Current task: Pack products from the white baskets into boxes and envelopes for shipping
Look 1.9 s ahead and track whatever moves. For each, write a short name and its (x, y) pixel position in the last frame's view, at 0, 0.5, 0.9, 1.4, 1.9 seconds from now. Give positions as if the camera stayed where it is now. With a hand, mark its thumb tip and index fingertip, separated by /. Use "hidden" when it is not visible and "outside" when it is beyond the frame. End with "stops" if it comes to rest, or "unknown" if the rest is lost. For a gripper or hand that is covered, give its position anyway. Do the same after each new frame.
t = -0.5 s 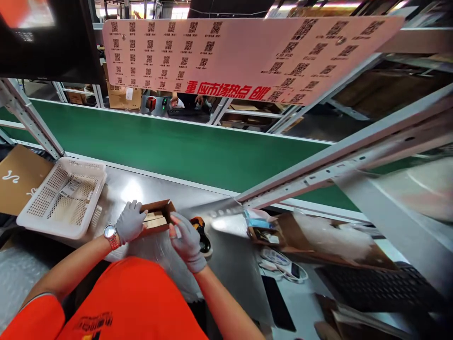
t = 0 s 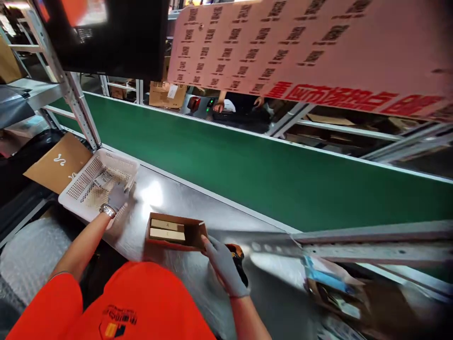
small brown cardboard box: (177, 234) (168, 235) (166, 231) (167, 237) (166, 239)

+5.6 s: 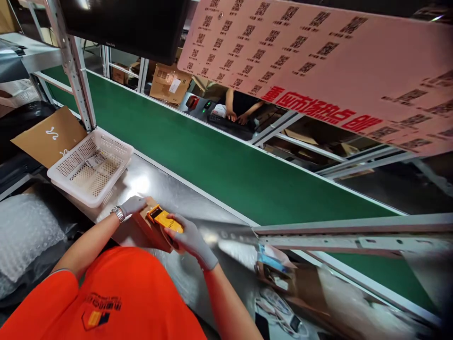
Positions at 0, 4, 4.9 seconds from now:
small brown cardboard box: (154, 227) (178, 221) (178, 221)
yellow tape dispenser: (167, 223) (215, 254) (215, 254)
white shipping label: (96, 161) (201, 253) (188, 249)
left hand: (149, 201)/(142, 210) (190, 264)/(183, 257) (183, 259)/(177, 253)
right hand: (165, 229)/(165, 219) (194, 257)/(181, 260) (182, 268)/(170, 264)

